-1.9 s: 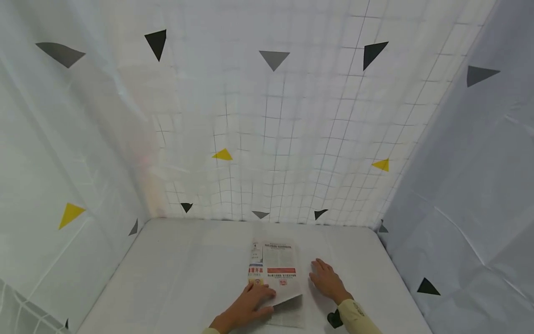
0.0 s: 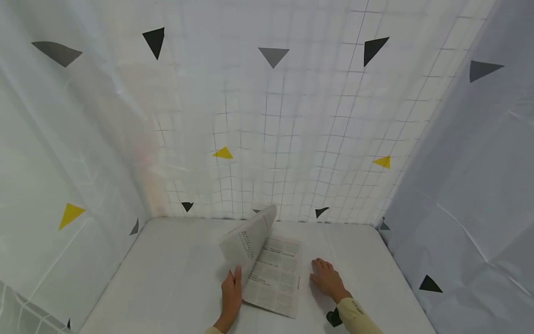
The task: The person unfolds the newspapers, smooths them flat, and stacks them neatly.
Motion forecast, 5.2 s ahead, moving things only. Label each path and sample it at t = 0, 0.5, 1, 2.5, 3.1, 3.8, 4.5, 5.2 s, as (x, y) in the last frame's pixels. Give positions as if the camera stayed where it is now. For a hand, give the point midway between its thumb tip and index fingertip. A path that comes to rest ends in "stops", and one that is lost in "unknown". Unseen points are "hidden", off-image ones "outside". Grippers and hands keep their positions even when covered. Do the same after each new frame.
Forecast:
newspaper: (262, 263) (260, 261) (262, 265) (265, 268) (265, 277) (268, 282) stops
left hand: (245, 274) (238, 269) (236, 269) (242, 261) (230, 259) (226, 264) (243, 263) (274, 267)
right hand: (319, 269) (319, 267) (320, 261) (307, 253) (309, 259) (309, 260) (306, 261) (304, 260)

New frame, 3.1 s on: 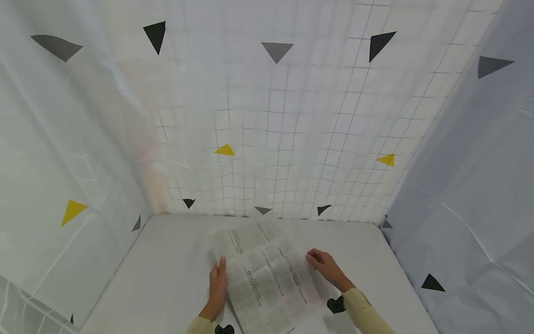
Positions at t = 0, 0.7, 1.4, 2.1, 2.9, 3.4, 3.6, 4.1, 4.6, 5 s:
newspaper: (266, 275) (270, 280) (270, 280) (268, 284) (268, 282) (266, 282) (265, 283) stops
left hand: (231, 256) (228, 261) (245, 260) (275, 265) (280, 262) (287, 263) (288, 265) (289, 268) (293, 266) (293, 265)
right hand: (310, 257) (311, 258) (308, 259) (306, 258) (301, 257) (297, 260) stops

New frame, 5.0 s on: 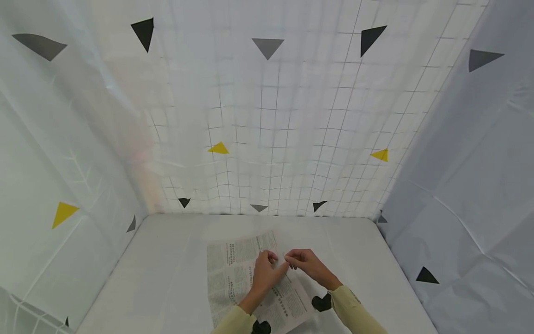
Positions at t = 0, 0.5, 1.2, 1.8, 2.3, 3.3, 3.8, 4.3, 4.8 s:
newspaper: (258, 282) (257, 282) (253, 283) (256, 278) (263, 279) (282, 274) (281, 272) (280, 268) (279, 266)
left hand: (288, 262) (290, 264) (288, 259) (283, 250) (274, 245) (255, 233) (244, 233) (227, 231) (218, 236)
right hand: (290, 259) (288, 261) (287, 263) (293, 260) (300, 259) (319, 247) (322, 248) (330, 251) (335, 254)

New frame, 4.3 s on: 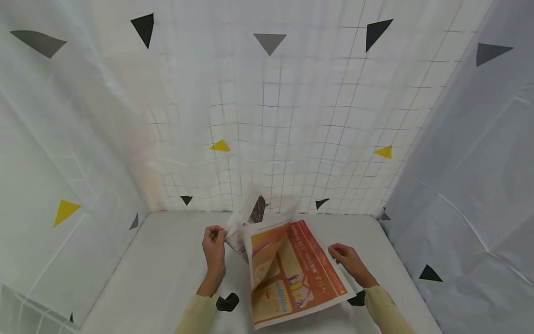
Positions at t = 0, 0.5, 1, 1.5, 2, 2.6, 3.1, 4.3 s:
newspaper: (282, 266) (281, 264) (276, 264) (273, 264) (271, 266) (271, 272) stops
left hand: (229, 230) (220, 234) (209, 243) (203, 249) (197, 255) (191, 258) (194, 261) (198, 267)
right hand: (333, 249) (338, 252) (342, 255) (345, 257) (349, 258) (354, 262) (357, 264) (358, 263)

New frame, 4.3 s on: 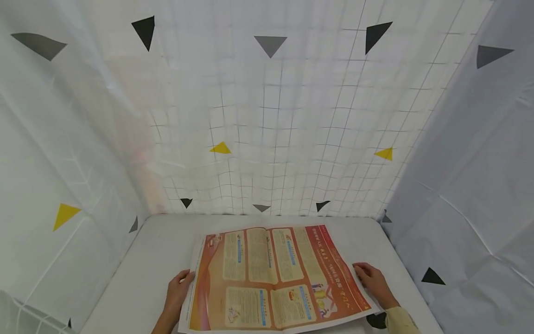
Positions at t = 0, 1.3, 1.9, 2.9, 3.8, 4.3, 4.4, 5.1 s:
newspaper: (275, 278) (275, 280) (279, 279) (280, 278) (284, 276) stops
left hand: (199, 271) (205, 265) (223, 256) (238, 251) (256, 251) (266, 255) (266, 255) (279, 259)
right hand: (360, 266) (357, 261) (349, 258) (321, 243) (291, 246) (286, 238) (286, 236) (281, 231)

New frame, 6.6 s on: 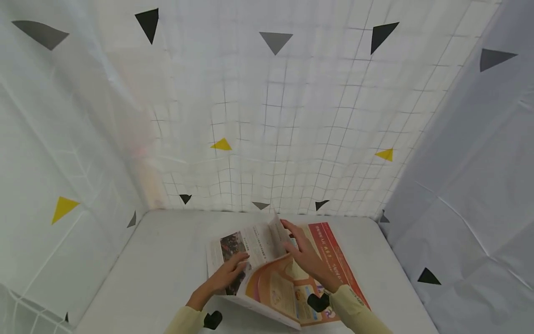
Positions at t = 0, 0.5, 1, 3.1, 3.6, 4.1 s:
left hand: (252, 260) (250, 273) (248, 279) (239, 289) unknown
right hand: (288, 231) (290, 231) (300, 224) (331, 226) (336, 226) (338, 224)

